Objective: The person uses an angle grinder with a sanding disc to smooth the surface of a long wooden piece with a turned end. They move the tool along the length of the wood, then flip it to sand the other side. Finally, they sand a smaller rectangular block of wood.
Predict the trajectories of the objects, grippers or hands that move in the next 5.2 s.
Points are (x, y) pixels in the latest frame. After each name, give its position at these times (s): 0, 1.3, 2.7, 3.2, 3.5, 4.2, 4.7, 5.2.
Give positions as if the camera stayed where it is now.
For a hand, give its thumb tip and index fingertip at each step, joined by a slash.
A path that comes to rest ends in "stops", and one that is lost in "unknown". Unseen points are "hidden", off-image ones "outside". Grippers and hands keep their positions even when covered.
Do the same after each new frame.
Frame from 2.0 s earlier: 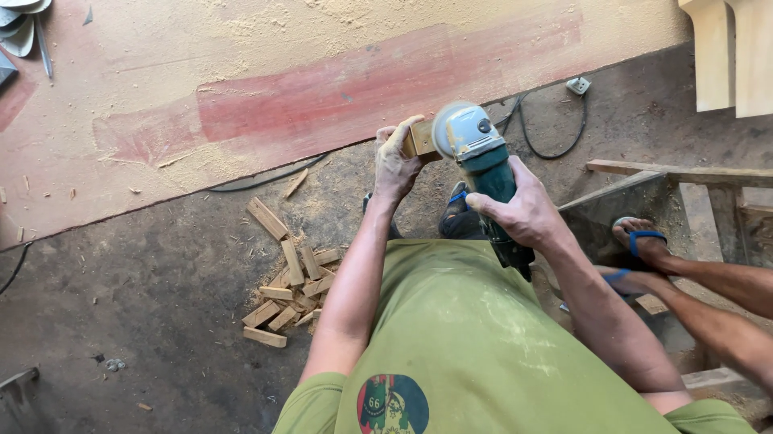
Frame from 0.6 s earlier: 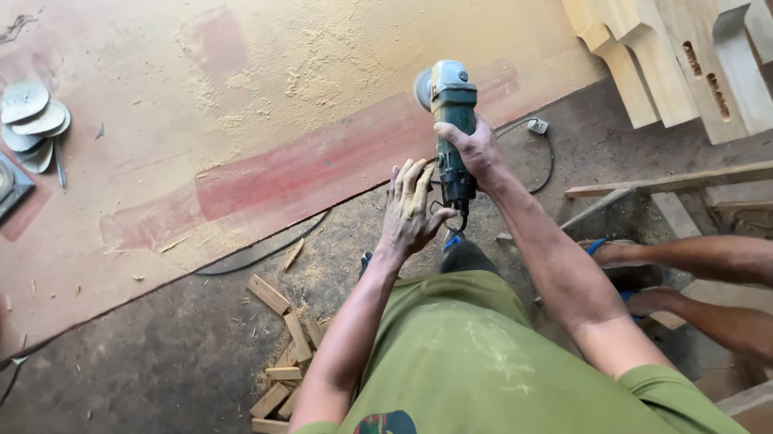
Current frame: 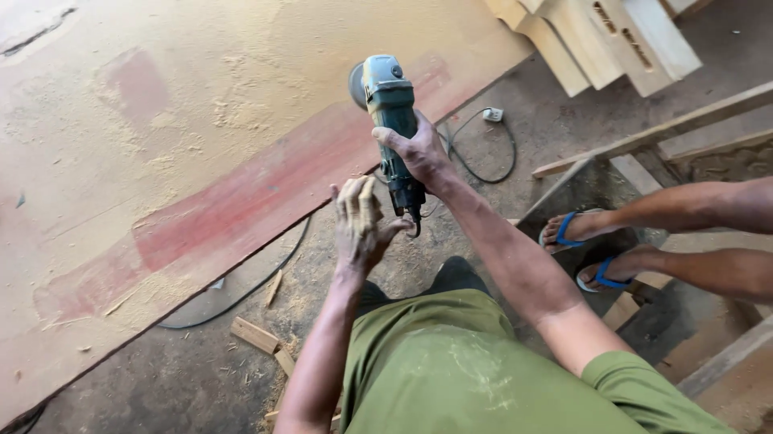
green angle grinder with sanding disc: (395, 133) (485, 209) (397, 119) (391, 106) (387, 108) (451, 159) (452, 193) (443, 214)
long wooden leg with turned end: hidden hidden hidden hidden hidden (365, 225) (361, 206) (349, 213)
left hand: (414, 223)/(372, 179) (357, 200)/(350, 169) (409, 205)/(362, 169) (399, 197)/(368, 173) (394, 196)/(375, 181) (370, 222)/(360, 186) (375, 208)/(347, 188) (357, 215)/(332, 192)
right hand: (371, 134)/(386, 127) (468, 211)/(469, 205) (372, 114)/(392, 115) (357, 106)/(384, 98) (351, 108)/(380, 100) (419, 173)/(437, 157) (433, 214)/(442, 189) (419, 241)/(432, 217)

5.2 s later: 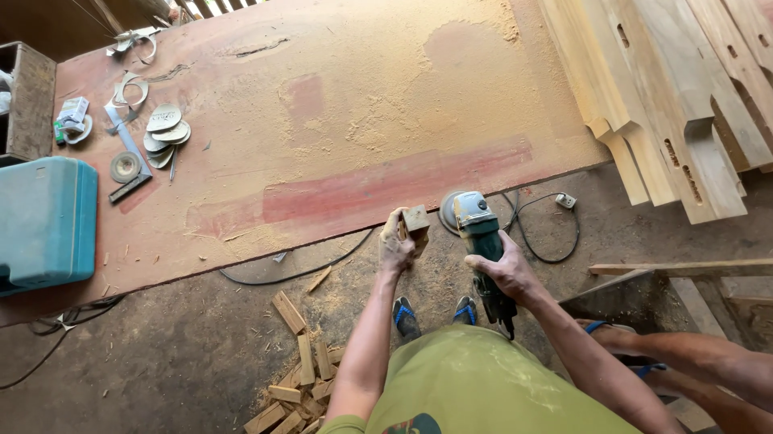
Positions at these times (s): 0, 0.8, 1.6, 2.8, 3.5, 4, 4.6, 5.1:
green angle grinder with sanding disc: (484, 250) (485, 246) (480, 250) (502, 255) (500, 254) (510, 249) (519, 247) (520, 248)
left hand: (421, 231)/(410, 208) (416, 241)/(416, 216) (411, 233)/(410, 209) (425, 253)/(385, 231) (443, 223)/(409, 211) (427, 178)/(401, 156) (414, 124)/(390, 121) (413, 122)/(390, 119)
right hand: (461, 261)/(476, 249) (464, 256)/(478, 243) (456, 259)/(471, 244) (477, 264)/(493, 253) (475, 263)/(491, 251) (484, 256)/(501, 252) (493, 256)/(510, 246) (493, 256)/(510, 248)

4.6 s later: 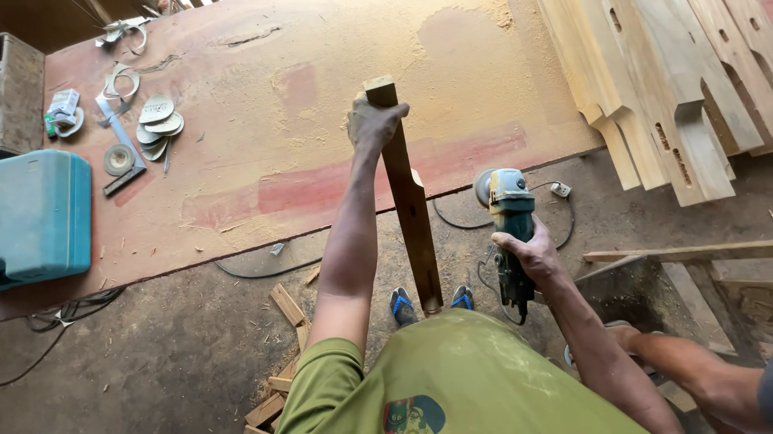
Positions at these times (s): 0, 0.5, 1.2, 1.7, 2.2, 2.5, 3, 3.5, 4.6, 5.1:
green angle grinder with sanding disc: (512, 229) (513, 230) (515, 242) (509, 248) (502, 246) (493, 241) (454, 234) (438, 230) (435, 225) (435, 224)
long wooden leg with turned end: (409, 203) (409, 201) (422, 228) (425, 226) (429, 215) (419, 217) (408, 213) (398, 214) stops
left hand: (407, 109)/(383, 106) (406, 107)/(383, 105) (430, 241)/(422, 216) (431, 240)/(431, 212) (437, 229)/(422, 205) (414, 221)/(420, 194) (403, 227)/(401, 201) (402, 223)/(400, 198) stops
right hand: (486, 239)/(503, 229) (486, 238)/(502, 230) (486, 249)/(503, 240) (483, 259)/(498, 247) (479, 259)/(493, 248) (470, 256)/(486, 241) (435, 247)/(449, 231) (422, 240)/(436, 228) (417, 233)/(434, 221) (416, 233)/(431, 221)

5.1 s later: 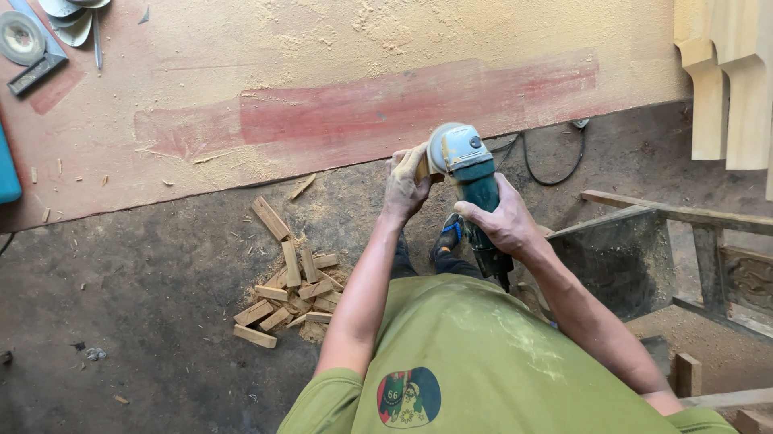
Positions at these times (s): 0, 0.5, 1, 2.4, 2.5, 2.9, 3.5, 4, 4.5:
green angle grinder with sanding disc: (479, 195) (492, 199) (486, 208) (499, 206) (506, 205) (529, 142) (512, 127) (581, 52) (496, 4)
long wooden leg with turned end: (426, 168) (433, 163) (427, 164) (434, 163) (440, 161) (440, 168) (441, 177) (441, 186) (438, 206)
left hand: (433, 176)/(432, 145) (429, 177)/(432, 144) (433, 175)/(432, 144) (432, 177)/(433, 143) (429, 176)/(430, 141) (488, 194)/(485, 149) (486, 216)/(466, 153) (427, 184)/(421, 163) (439, 211)/(402, 209)
right hand: (456, 206)/(473, 188) (470, 208)/(488, 191) (464, 222)/(482, 202) (478, 218)/(497, 200) (485, 213)/(504, 197) (509, 134)/(517, 140) (498, 115)/(501, 118) (563, 73)/(573, 55) (494, 47)/outside

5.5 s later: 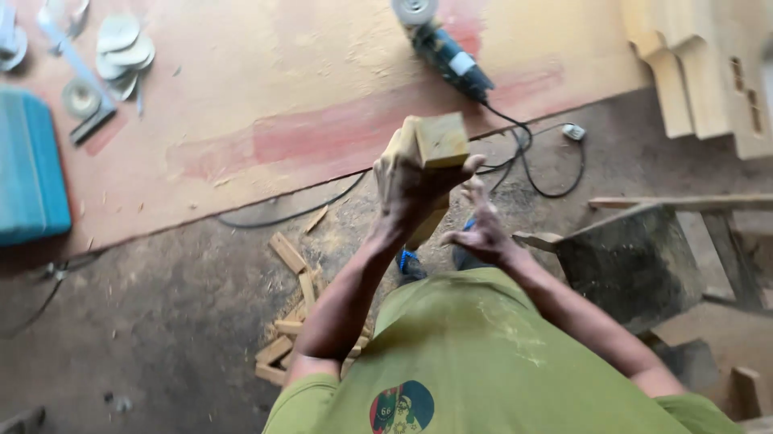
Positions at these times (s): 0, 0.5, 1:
long wooden leg with turned end: (435, 181) (675, 263) (754, 280)
left hand: (476, 164)/(429, 142) (566, 304)/(559, 229) (756, 286)/outside
right hand: (438, 249)/(460, 180) outside outside

